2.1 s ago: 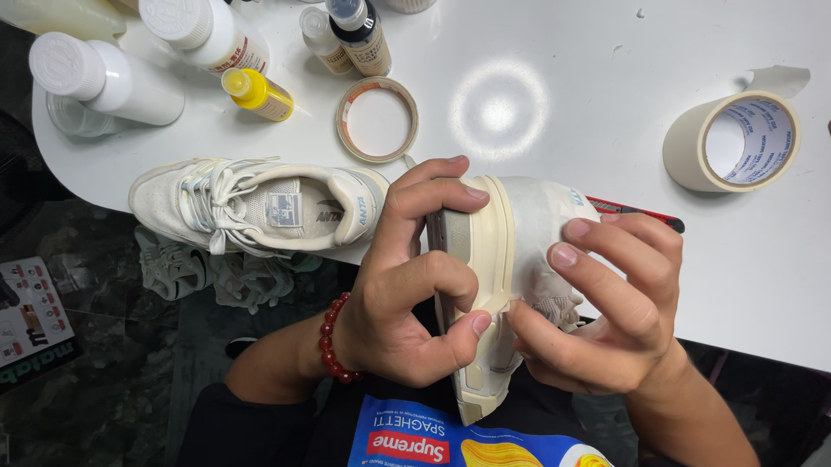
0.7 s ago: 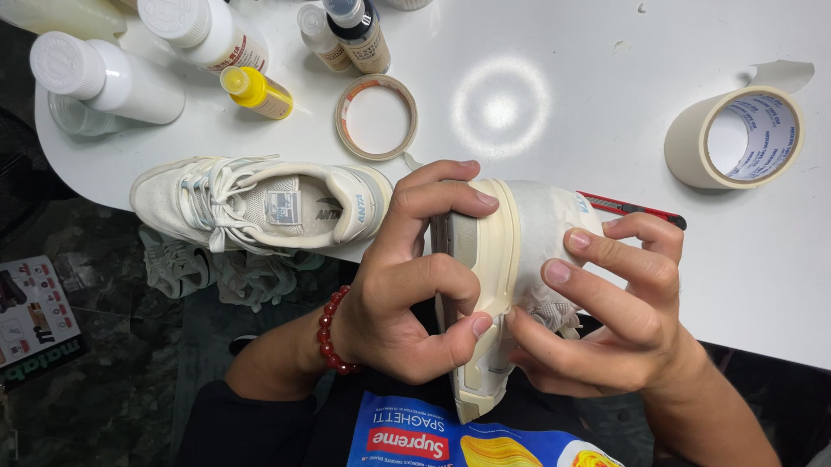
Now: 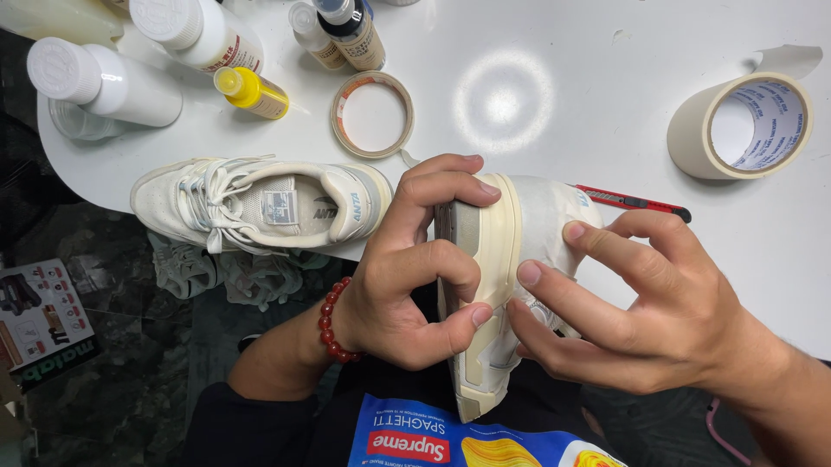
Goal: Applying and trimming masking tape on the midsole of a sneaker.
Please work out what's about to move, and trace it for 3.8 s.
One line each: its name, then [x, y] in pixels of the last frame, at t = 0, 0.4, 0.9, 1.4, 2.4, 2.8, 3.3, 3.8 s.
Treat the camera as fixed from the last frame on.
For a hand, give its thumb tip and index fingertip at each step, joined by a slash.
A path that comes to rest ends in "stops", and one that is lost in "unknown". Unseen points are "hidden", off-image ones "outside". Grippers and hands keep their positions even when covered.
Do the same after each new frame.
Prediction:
white sneaker covered in masking tape: [509, 266] [516, 265] [514, 271] [516, 275] [521, 277] [520, 276] [527, 281] [522, 283]
right hand: [532, 309]/[519, 306] [527, 323]/[511, 308] [515, 353]/[525, 303] [508, 353]/[532, 296] [520, 305]/[607, 222] [505, 325]/[605, 242] [507, 316]/[605, 222] [500, 327]/[584, 226]

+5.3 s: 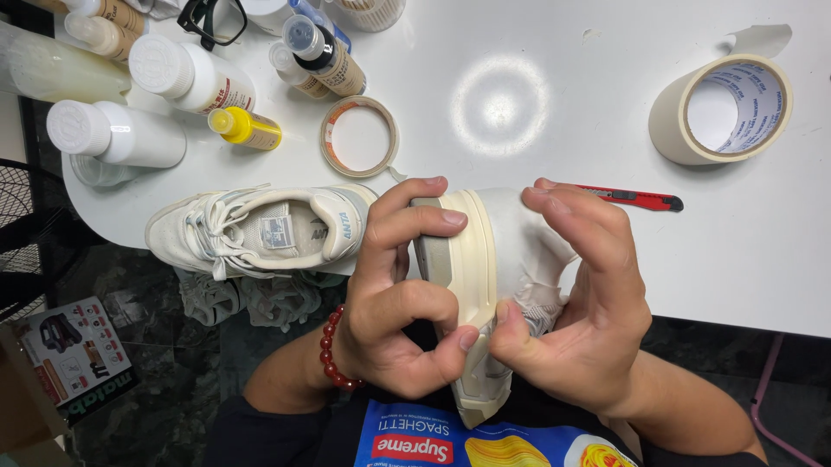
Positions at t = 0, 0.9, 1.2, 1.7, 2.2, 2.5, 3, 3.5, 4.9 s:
white sneaker covered in masking tape: [499, 282] [477, 273] [479, 281] [480, 282] [475, 287] [478, 287] [482, 289] [488, 287] [469, 287]
red utility knife: [625, 197] [607, 241] [610, 324] [570, 301] [560, 326] [560, 316] [559, 331] [575, 322] [505, 348]
left hand: [467, 329]/[446, 313] [429, 291]/[414, 251] [443, 296]/[426, 260] [465, 319]/[443, 296] [463, 337]/[444, 320] [459, 337]/[440, 316] [459, 332]/[435, 307] [466, 329]/[443, 304] [441, 318]/[402, 250]
right hand: [503, 302]/[557, 204] [598, 236]/[601, 228] [534, 309]/[568, 244] [493, 312]/[531, 198] [487, 336]/[538, 220] [488, 345]/[528, 219] [482, 348]/[519, 221] [506, 322]/[530, 224] [497, 356]/[501, 335]

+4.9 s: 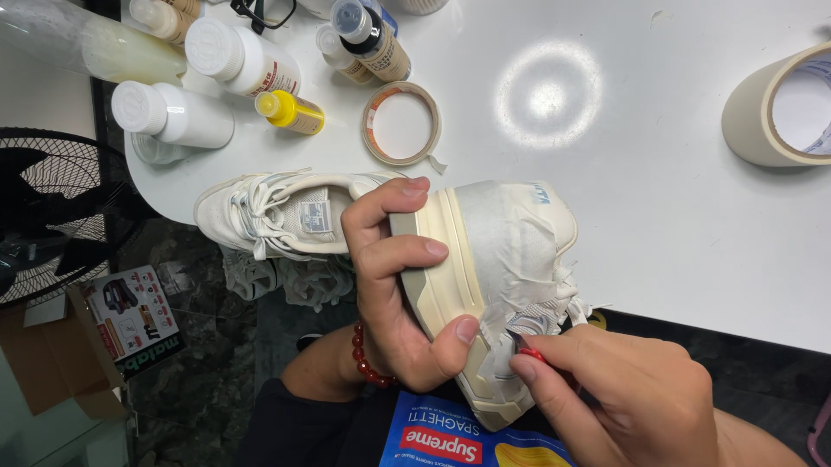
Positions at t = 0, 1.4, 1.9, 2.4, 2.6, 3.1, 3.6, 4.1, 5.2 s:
red utility knife: [530, 353] [523, 357] [517, 355] stops
left hand: [466, 316]/[429, 246] [464, 331]/[421, 269] [469, 336]/[431, 273] stops
right hand: [521, 360]/[526, 340] [520, 368]/[517, 370] [509, 362]/[515, 362] stops

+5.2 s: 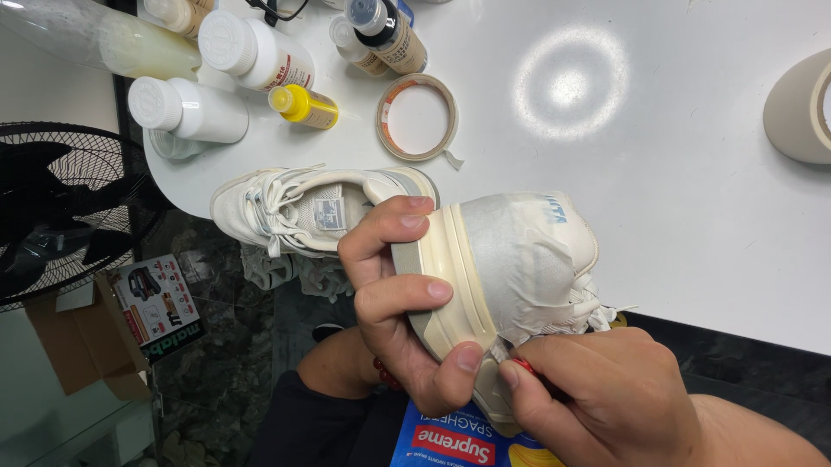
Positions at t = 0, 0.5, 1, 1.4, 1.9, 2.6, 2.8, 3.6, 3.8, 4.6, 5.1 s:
left hand: [470, 346]/[430, 284] [472, 346]/[431, 284] [474, 342]/[432, 278] [475, 345]/[431, 283] [475, 343]/[432, 283] [477, 344]/[434, 280] [474, 338]/[433, 271] [473, 336]/[432, 267] [470, 335]/[432, 267] [474, 338]/[436, 271] [470, 339]/[432, 274]
right hand: [510, 374]/[517, 371] [516, 376]/[521, 377] [513, 373]/[519, 375] [515, 381]/[523, 385] [516, 382]/[525, 389] [522, 390]/[542, 400] [526, 386]/[542, 394] [526, 387]/[538, 386] [525, 388]/[539, 387] [524, 392]/[542, 390] [521, 389]/[533, 382]

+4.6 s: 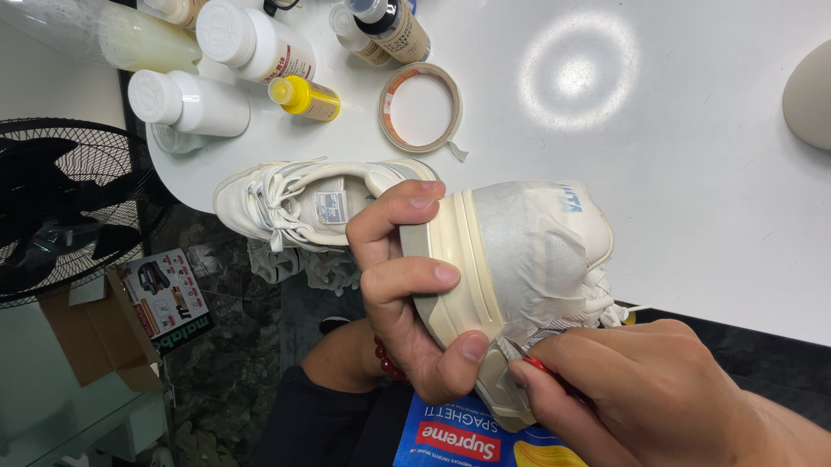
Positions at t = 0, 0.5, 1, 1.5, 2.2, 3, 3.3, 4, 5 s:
red utility knife: [534, 362] [533, 362] [532, 364] [529, 367] [571, 375] [628, 295] [619, 327] [636, 350] [647, 339]
small masking tape scrap: hidden hidden hidden hidden hidden hidden hidden [501, 337] [495, 356]
left hand: [476, 334]/[437, 266] [472, 335]/[433, 268] [472, 337]/[433, 270] [471, 334]/[431, 268] [468, 329]/[425, 260] [455, 289]/[461, 271] [485, 316]/[471, 289] [490, 323]/[472, 310] [492, 365]/[480, 351]
right hand: [528, 388]/[546, 387] [524, 385]/[537, 379] [525, 387]/[544, 388] [524, 391]/[560, 405] [542, 385]/[555, 384] [520, 293]/[604, 189] [508, 308]/[596, 201] [522, 314]/[601, 214] [531, 313]/[607, 211]

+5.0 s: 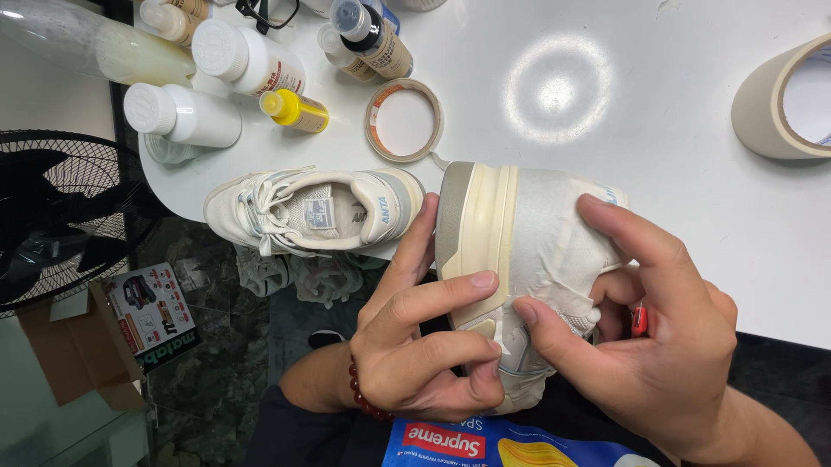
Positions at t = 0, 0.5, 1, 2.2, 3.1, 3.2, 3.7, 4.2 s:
white sneaker covered in masking tape: [523, 272] [526, 270] [530, 266] [516, 264] [522, 266] [522, 265] [521, 260] [530, 251]
red utility knife: [639, 319] [638, 311] [639, 295] [609, 304] [614, 301] [613, 301] [611, 288] [636, 280]
small masking tape scrap: [500, 342] [498, 348] [483, 393] [424, 172] [429, 174] [430, 175] [430, 170] [436, 152]
left hand: [497, 351]/[485, 338] [507, 383]/[489, 358] [479, 417]/[470, 389] [480, 297]/[424, 180] [490, 307]/[428, 183] [493, 307]/[431, 186] [491, 296]/[430, 179] [500, 275]/[425, 151]
right hand: [529, 303]/[597, 204] [526, 294]/[594, 194] [530, 284]/[597, 182] [523, 305]/[576, 185] [529, 288]/[586, 186] [527, 286]/[587, 186] [528, 280]/[581, 178] [538, 277]/[610, 156]

